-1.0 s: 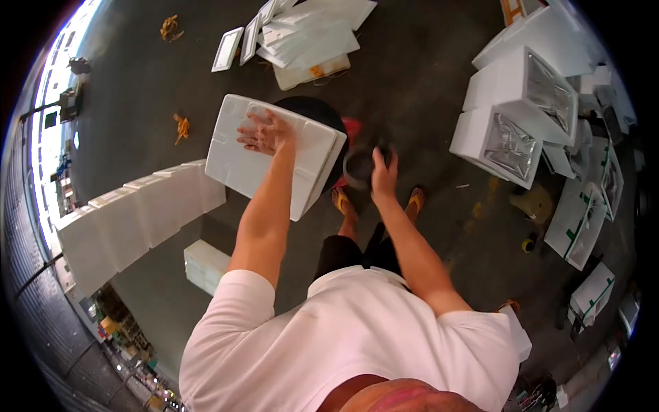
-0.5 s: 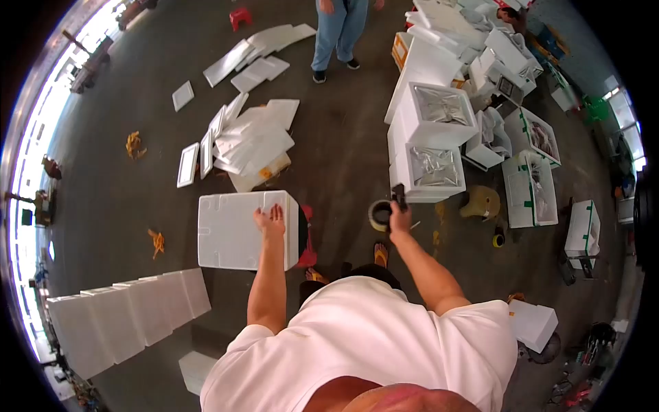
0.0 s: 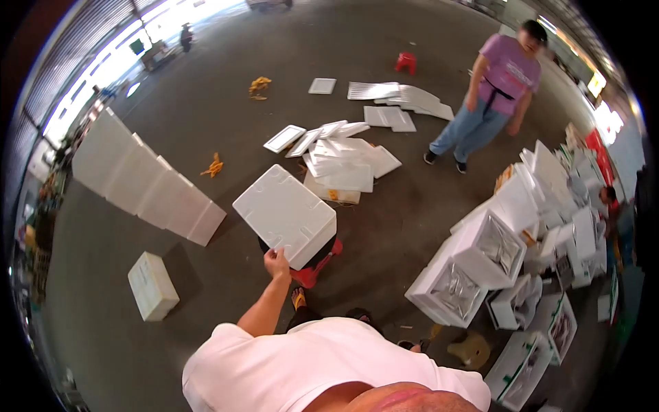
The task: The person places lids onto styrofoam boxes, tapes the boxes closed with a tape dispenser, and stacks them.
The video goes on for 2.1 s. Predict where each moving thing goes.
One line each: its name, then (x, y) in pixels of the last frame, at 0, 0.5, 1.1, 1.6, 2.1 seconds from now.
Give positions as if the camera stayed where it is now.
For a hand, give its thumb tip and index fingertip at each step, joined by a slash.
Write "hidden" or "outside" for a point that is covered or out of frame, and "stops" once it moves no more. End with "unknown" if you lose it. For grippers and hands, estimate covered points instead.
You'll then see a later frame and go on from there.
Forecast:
white lidded styrofoam box: (285, 215) (279, 217) (284, 209) (312, 213) (319, 210)
black tape dispenser with tape roll: (410, 346) (416, 276) (387, 290) (371, 247) (356, 253)
left hand: (280, 244)/(274, 246) (276, 246)/(276, 254) (317, 238)/(318, 208) (329, 234)/(340, 217) (338, 210)/(339, 194)
right hand: (420, 341)/(422, 351) (425, 268)/(425, 271) (397, 283)/(388, 282) (375, 240)/(375, 234) (355, 250)/(351, 241)

